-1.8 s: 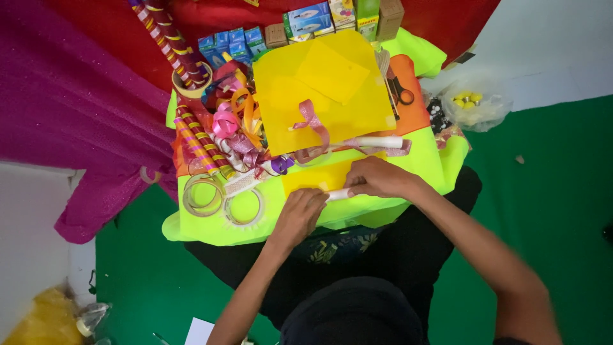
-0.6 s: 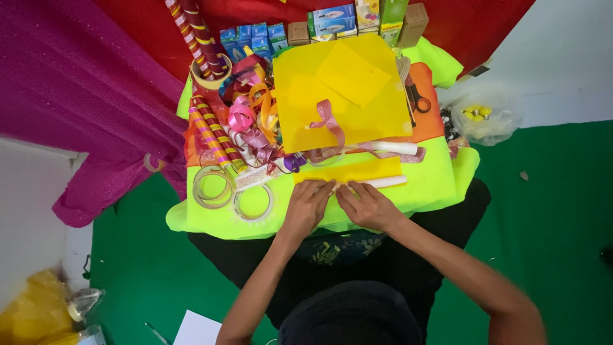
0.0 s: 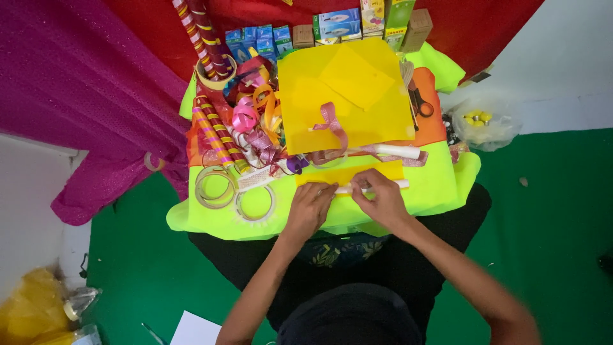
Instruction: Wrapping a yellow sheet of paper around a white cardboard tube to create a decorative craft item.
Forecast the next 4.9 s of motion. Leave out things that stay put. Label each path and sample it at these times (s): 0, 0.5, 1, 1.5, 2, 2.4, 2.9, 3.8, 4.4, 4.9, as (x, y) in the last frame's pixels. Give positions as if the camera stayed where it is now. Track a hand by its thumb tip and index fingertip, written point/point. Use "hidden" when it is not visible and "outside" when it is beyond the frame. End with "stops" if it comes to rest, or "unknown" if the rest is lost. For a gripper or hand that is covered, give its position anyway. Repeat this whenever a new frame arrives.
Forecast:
left hand: (334, 194)/(337, 188) (333, 194)/(339, 187) (333, 194)/(340, 186) (332, 196)/(339, 188) (332, 195)/(338, 191) (337, 189)/(339, 190) (341, 196)/(340, 186) (347, 195)/(343, 186) (347, 188)/(344, 185) (345, 189)/(345, 187)
right hand: (353, 187)/(355, 184) (376, 239)/(364, 235) (365, 246)/(357, 245) (364, 203)/(360, 197) (351, 194)/(344, 192) (351, 195)/(348, 191) (351, 194)/(348, 188) (350, 193)/(349, 186) (352, 192)/(351, 185) (359, 189)/(356, 181)

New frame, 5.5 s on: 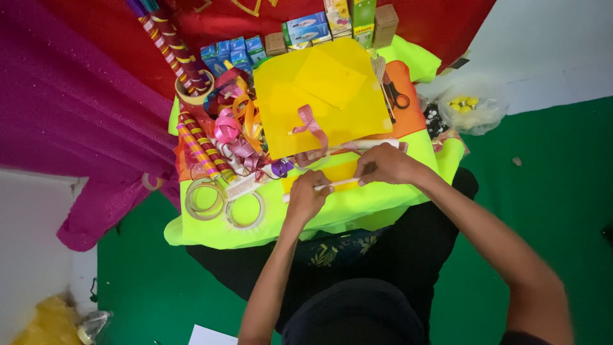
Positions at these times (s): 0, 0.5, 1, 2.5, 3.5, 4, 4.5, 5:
white cardboard tube: (337, 184) (337, 183) (337, 185) (336, 185) (334, 186) (347, 179) (347, 176) (353, 175)
yellow paper strip: (335, 176) (335, 176) (330, 176) (331, 175) (331, 177) (343, 172) (342, 168) (349, 168)
left hand: (332, 187)/(329, 185) (331, 188)/(329, 184) (352, 182)/(353, 179) (361, 178)/(357, 173) (364, 177)/(362, 180) (375, 171)/(373, 175) (372, 169)/(370, 176) (379, 170)/(378, 176)
right hand: (359, 185)/(356, 178) (358, 183)/(356, 179) (359, 182)/(356, 178) (371, 176)/(366, 173) (381, 157)/(377, 149) (266, 201)/(267, 198) (239, 208)/(237, 208) (239, 218)/(236, 218)

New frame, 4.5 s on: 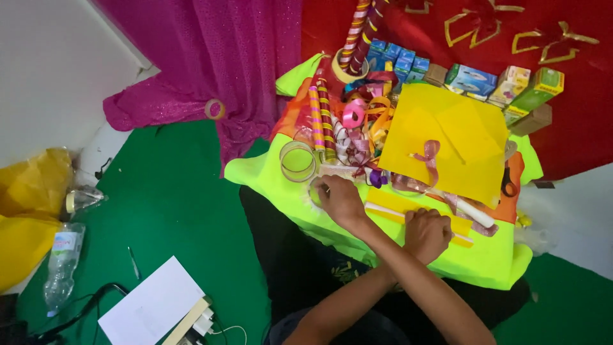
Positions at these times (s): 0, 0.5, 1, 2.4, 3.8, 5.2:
left hand: (448, 232)/(443, 236) (454, 237)/(451, 241) stops
right hand: (317, 190)/(313, 189) (319, 200)/(314, 197) (313, 200)/(311, 211) (311, 198)/(316, 202) (355, 204)/(354, 199) (475, 249)/(478, 239)

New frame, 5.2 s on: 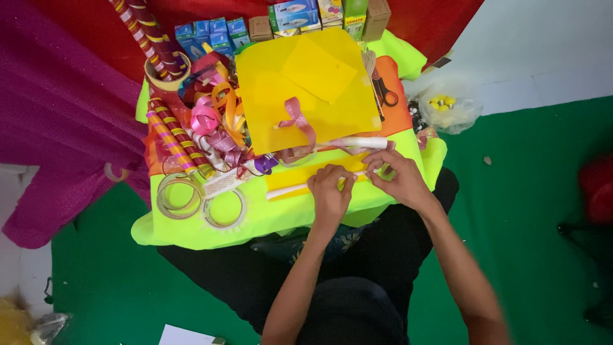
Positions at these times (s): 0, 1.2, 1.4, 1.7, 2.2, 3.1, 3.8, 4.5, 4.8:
left hand: (355, 174)/(353, 177) (355, 175)/(352, 175) (355, 174)/(352, 175) (355, 174)/(352, 175) (355, 174)/(351, 176) (364, 177)/(353, 175) stops

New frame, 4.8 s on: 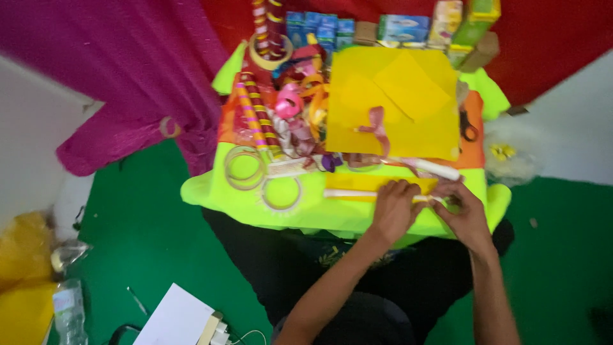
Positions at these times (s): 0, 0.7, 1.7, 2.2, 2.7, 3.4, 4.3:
right hand: (428, 200)/(435, 188) (432, 196)/(432, 191) (425, 197)/(427, 194) (424, 195)/(427, 195) (424, 195)/(422, 189) (439, 216)/(429, 204) (434, 217)/(426, 199)

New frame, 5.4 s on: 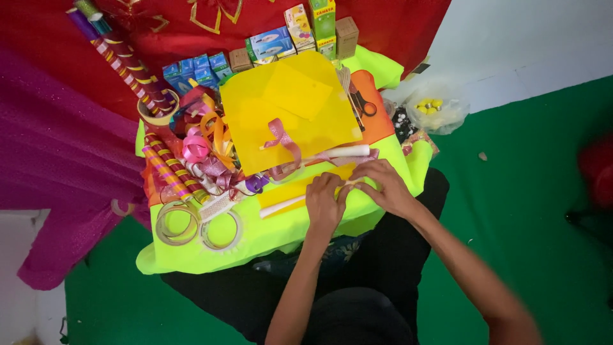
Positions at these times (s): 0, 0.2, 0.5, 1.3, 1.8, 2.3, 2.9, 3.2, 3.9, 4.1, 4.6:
left hand: (352, 184)/(345, 185) (351, 184)/(344, 186) (350, 184)/(344, 185) (349, 184)/(345, 184) (349, 185)/(345, 184) (318, 191)/(313, 194) (316, 190)/(310, 196) (315, 189)/(311, 194) (291, 209)/(284, 203) (287, 207)/(284, 203) (284, 204)/(284, 203)
right hand: (353, 185)/(349, 180) (353, 186)/(349, 180) (351, 187)/(348, 179) (353, 191)/(348, 174) (349, 183)/(349, 180) (348, 183)/(350, 181) (359, 176)/(352, 171) (327, 202)/(324, 196) (328, 199)/(325, 197) (329, 198)/(325, 197) (322, 200)/(318, 195)

